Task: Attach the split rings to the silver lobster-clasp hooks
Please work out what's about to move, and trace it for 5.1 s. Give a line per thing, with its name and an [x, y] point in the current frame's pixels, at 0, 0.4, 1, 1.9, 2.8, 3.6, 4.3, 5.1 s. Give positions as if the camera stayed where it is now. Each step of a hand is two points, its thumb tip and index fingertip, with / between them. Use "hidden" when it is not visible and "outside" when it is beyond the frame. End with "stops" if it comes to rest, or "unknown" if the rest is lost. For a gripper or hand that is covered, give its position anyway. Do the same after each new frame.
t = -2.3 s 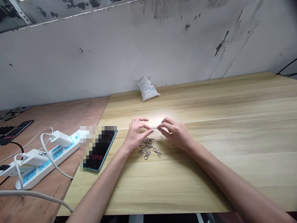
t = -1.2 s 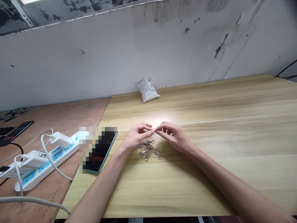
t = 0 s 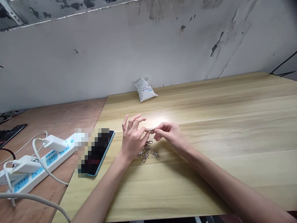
silver lobster-clasp hook: [152, 131] [156, 129] [156, 129] [154, 129] [150, 132] [152, 133] [152, 132] [157, 127]
left hand: [149, 131]/[149, 133] [152, 133]/[152, 133] [149, 132]/[151, 133] [148, 131]/[149, 132] [147, 130]/[148, 131] [149, 131]/[152, 132] [147, 134]/[150, 136] [142, 131]/[145, 131]
right hand: [153, 131]/[155, 133] [157, 128]/[158, 130] [156, 128]/[158, 131] [157, 129]/[157, 132] [154, 135]/[155, 135] [153, 136]/[154, 141] [155, 132]/[153, 133] [161, 128]/[159, 129]

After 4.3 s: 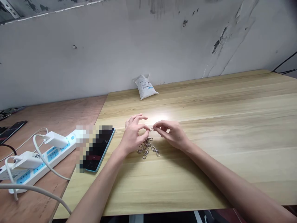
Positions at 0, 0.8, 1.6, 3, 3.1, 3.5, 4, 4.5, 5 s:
silver lobster-clasp hook: [153, 128] [157, 124] [154, 124] stops
silver lobster-clasp hook: [150, 139] [150, 139] [152, 138] [154, 133] [153, 132] [153, 133] [152, 127] [154, 128] [159, 122]
small silver split ring: hidden hidden hidden [152, 132] [151, 132] [151, 132] [149, 127] [151, 131] [144, 129]
left hand: [148, 131]/[150, 133] [143, 128]/[145, 128] [149, 137]/[151, 136] [152, 134]/[153, 136] [151, 132]/[152, 134] [151, 131]/[152, 133] [147, 127]/[149, 129] [150, 132]/[151, 134] [144, 131]/[144, 132]
right hand: [155, 129]/[153, 130] [161, 125]/[160, 126] [158, 129]/[157, 130] [155, 134]/[153, 131] [155, 135]/[152, 132] [153, 133]/[154, 136] [154, 130]/[153, 129] [156, 129]/[155, 130] [160, 124]/[159, 123]

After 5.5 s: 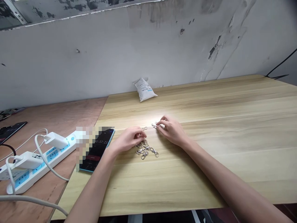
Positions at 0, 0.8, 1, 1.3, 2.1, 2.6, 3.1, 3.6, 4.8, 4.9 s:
silver lobster-clasp hook: [144, 139] [150, 130] [150, 128] [150, 129] [150, 129] [151, 129] [149, 131] [152, 131] [157, 126] [156, 126]
small silver split ring: hidden [148, 130] [148, 128] [149, 129] [149, 129] [149, 129] [148, 128] [150, 130] [140, 131] [139, 131]
left hand: [145, 138]/[147, 140] [149, 131]/[150, 130] [149, 130]/[149, 134] [151, 131]/[151, 134] [151, 132]/[151, 135] [148, 131]/[149, 133] [146, 129]/[148, 130] [148, 130]/[149, 131] [139, 130]/[139, 131] [141, 138]/[140, 138]
right hand: [158, 126]/[157, 127] [152, 131]/[151, 135] [153, 130]/[151, 133] [153, 129]/[150, 131] [154, 129]/[151, 132] [155, 129]/[153, 132] [151, 133]/[150, 128] [156, 133]/[156, 135] [160, 128]/[159, 129] [160, 128]/[158, 130]

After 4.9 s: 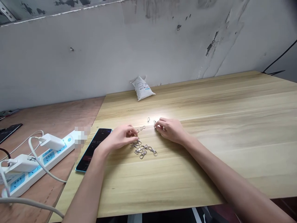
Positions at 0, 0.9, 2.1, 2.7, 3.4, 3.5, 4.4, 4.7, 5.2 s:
silver lobster-clasp hook: [138, 142] [141, 142] [140, 142] [140, 144] [140, 144] [140, 144] [141, 142] [144, 140] [148, 131]
left hand: [140, 137]/[138, 137] [143, 141]/[143, 140] [140, 142]/[142, 144] [135, 134]/[139, 133] [144, 131]/[146, 124] [144, 131]/[145, 124] [143, 141]/[143, 141] [146, 139]/[144, 141] [147, 131]/[147, 133]
right hand: [159, 126]/[157, 128] [157, 129]/[156, 131] [157, 130]/[156, 132] [157, 130]/[156, 132] [157, 130]/[155, 132] [157, 130]/[155, 132] [157, 130]/[155, 132] [154, 133]/[153, 135] [150, 133]/[151, 136]

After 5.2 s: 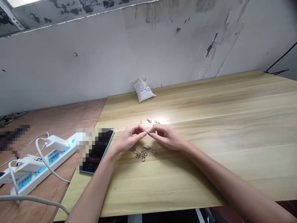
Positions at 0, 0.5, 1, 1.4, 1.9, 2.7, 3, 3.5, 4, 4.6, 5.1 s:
left hand: [148, 132]/[147, 134] [147, 134]/[146, 135] [148, 132]/[150, 134] [149, 133]/[149, 135] [149, 135]/[151, 139] [149, 137]/[150, 140] [147, 137]/[148, 140] [146, 132]/[149, 134] [147, 131]/[149, 133] [146, 131]/[147, 132] [147, 129]/[148, 131]
right hand: [150, 134]/[151, 137] [153, 133]/[150, 135] [155, 131]/[151, 132] [154, 131]/[151, 133] [152, 134]/[149, 136] [152, 135]/[149, 137] [152, 134]/[149, 137] [154, 129]/[152, 130] [152, 129]/[151, 132] [152, 131]/[150, 132] [150, 132]/[146, 132]

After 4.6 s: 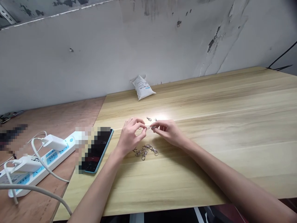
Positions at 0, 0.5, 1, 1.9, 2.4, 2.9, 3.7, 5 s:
silver lobster-clasp hook: [135, 151] [135, 151] [135, 151] [135, 151] [135, 151] [150, 137] [148, 133] [152, 130]
small silver split ring: [148, 128] [148, 129] [145, 127] [139, 130] [135, 133] hidden hidden hidden
small silver split ring: hidden hidden hidden [133, 145] [135, 146] [148, 136] [147, 132] [138, 133]
left hand: [145, 129]/[147, 131] [146, 128]/[148, 130] [143, 127]/[145, 128] [140, 130]/[141, 132] [137, 144]/[137, 147] [148, 136]/[150, 138] [146, 132]/[148, 133] [137, 136]/[140, 135]
right hand: [152, 129]/[150, 130] [150, 131]/[146, 131] [151, 130]/[153, 135] [154, 128]/[152, 131] [156, 129]/[154, 130] [150, 138]/[146, 139] [148, 135]/[146, 135] [156, 130]/[153, 132]

